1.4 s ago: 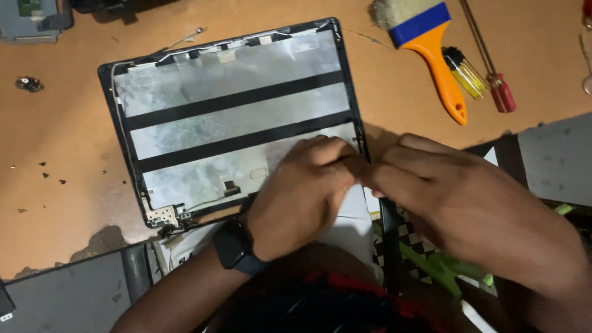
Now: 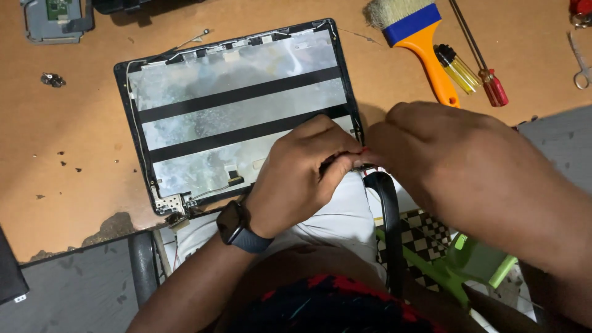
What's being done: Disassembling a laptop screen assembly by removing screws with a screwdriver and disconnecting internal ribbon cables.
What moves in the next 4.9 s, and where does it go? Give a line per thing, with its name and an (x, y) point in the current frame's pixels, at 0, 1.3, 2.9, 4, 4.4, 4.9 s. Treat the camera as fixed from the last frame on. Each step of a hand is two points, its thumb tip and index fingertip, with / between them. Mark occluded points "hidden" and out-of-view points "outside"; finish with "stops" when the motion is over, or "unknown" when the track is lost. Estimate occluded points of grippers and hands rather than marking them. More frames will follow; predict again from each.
small red-handled screwdriver: (366, 151) (361, 146) (421, 143) (382, 143) stops
left hand: (352, 155)/(359, 151) (333, 144)/(354, 142) (97, 165)/(106, 163) (358, 153)/(349, 158) (359, 144)/(353, 150) (357, 145)/(358, 148)
right hand: (399, 158)/(387, 149) (405, 150)/(379, 140) (458, 141)/(450, 137) (386, 142)/(400, 134) (378, 145)/(394, 134) (373, 152)/(396, 139)

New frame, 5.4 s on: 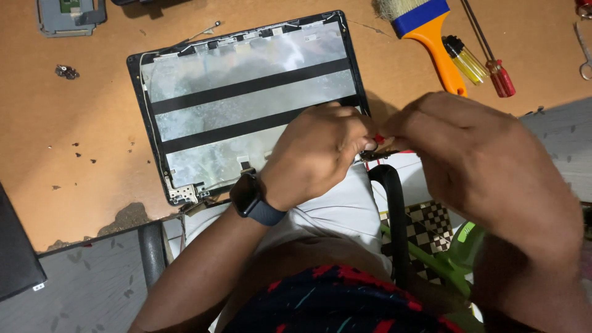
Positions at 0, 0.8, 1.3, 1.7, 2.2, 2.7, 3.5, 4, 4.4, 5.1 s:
small red-handled screwdriver: (379, 140) (373, 139) (370, 139) (377, 143) (378, 143) (384, 138) (383, 136) (383, 135) (385, 135) (387, 129)
left hand: (366, 137)/(360, 148) (353, 142)/(361, 145) (357, 140)/(377, 148) (369, 146)/(357, 151) (365, 147)/(357, 146) (361, 143)/(348, 146) (366, 141)/(353, 147) (366, 141)/(353, 149) (367, 143)/(359, 146) (367, 144)/(358, 146)
right hand: (439, 137)/(391, 133) (423, 158)/(380, 145) (412, 139)/(385, 141) (404, 151)/(391, 132) (390, 155)/(397, 137) (387, 151)/(396, 128) (397, 140)/(392, 129) (392, 139)/(393, 127) (397, 140)/(393, 128) (394, 132)/(394, 117)

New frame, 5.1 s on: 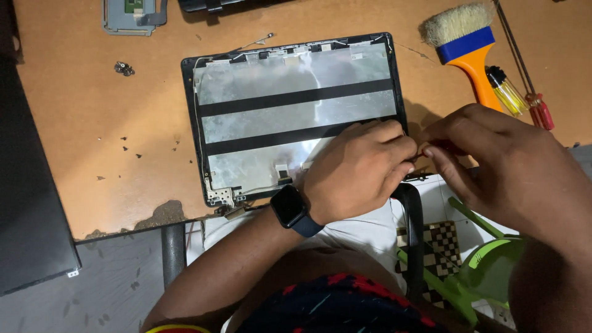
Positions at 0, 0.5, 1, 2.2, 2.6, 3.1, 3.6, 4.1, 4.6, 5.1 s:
small red-handled screwdriver: (427, 151) (426, 153) (428, 156) (437, 162) (442, 164) (454, 162) (467, 166) (469, 163) (457, 157) (461, 156)
right hand: (435, 154)/(436, 139) (436, 157)/(436, 141) (437, 159)/(435, 146) (444, 164)/(446, 153) (448, 171)/(451, 162) (459, 168)/(465, 157) (476, 166)/(474, 158) (478, 157)/(475, 153) (465, 154)/(464, 149) (471, 153)/(472, 152)

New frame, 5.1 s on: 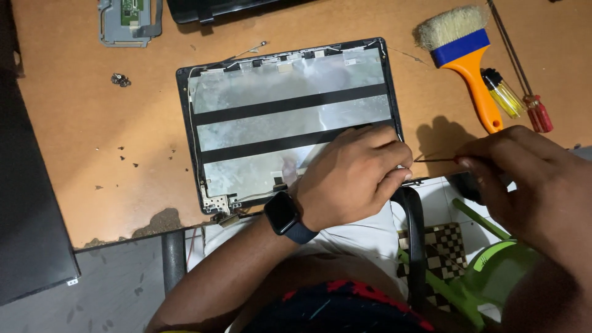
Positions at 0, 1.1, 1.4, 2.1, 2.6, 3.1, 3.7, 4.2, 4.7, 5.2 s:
small red-handled screwdriver: (457, 160) (451, 161) (452, 162) (458, 164) (459, 166) (455, 165) (453, 161) (462, 161) (473, 160) (483, 156)
right hand: (467, 157)/(467, 156) (461, 159)/(465, 154) (461, 160)/(466, 156) (465, 162)/(465, 155) (469, 163)/(469, 155) (467, 171)/(469, 171) (460, 163)/(454, 153) (474, 163)/(464, 157) (489, 160)/(471, 155) (494, 159)/(481, 145)

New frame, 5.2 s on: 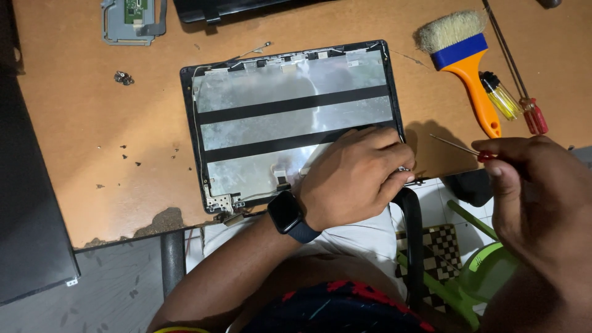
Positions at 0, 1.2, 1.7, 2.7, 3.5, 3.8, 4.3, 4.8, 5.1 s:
small red-handled screwdriver: (485, 155) (504, 175) (516, 199) (502, 181) (476, 182) (479, 181) (475, 183) (516, 197) (528, 242)
left hand: (408, 172)/(400, 171) (405, 178)/(395, 176) (391, 176)/(396, 178) (402, 181)/(401, 178) (346, 123)/(385, 118) (358, 129)/(390, 119) (364, 127)/(396, 125) (359, 151)/(389, 164) (362, 282)/(370, 282)
right hand: (495, 158)/(482, 145) (508, 184)/(525, 161) (517, 205)/(539, 202) (507, 186)/(529, 186) (478, 183)/(487, 183) (488, 182)/(492, 182) (478, 183)/(487, 185) (522, 197)/(531, 199) (519, 236)/(519, 231)

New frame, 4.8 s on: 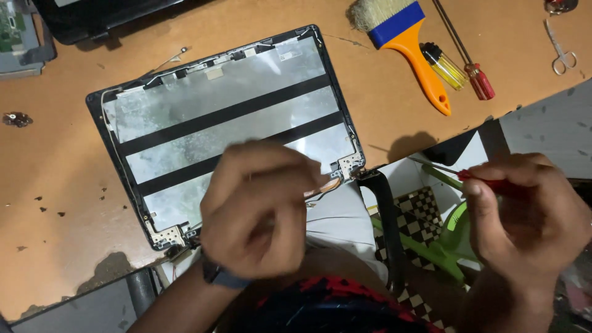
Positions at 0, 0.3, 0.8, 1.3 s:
small red-handled screwdriver: (465, 176) (484, 215) (336, 249) (306, 248)
left hand: (283, 174)/(317, 184) (318, 304)/(328, 299) (207, 313)/(225, 265) (196, 316)/(218, 260)
right hand: (470, 176)/(479, 176) (475, 212)/(475, 205) (343, 247)/(334, 245) (312, 247)/(303, 244)

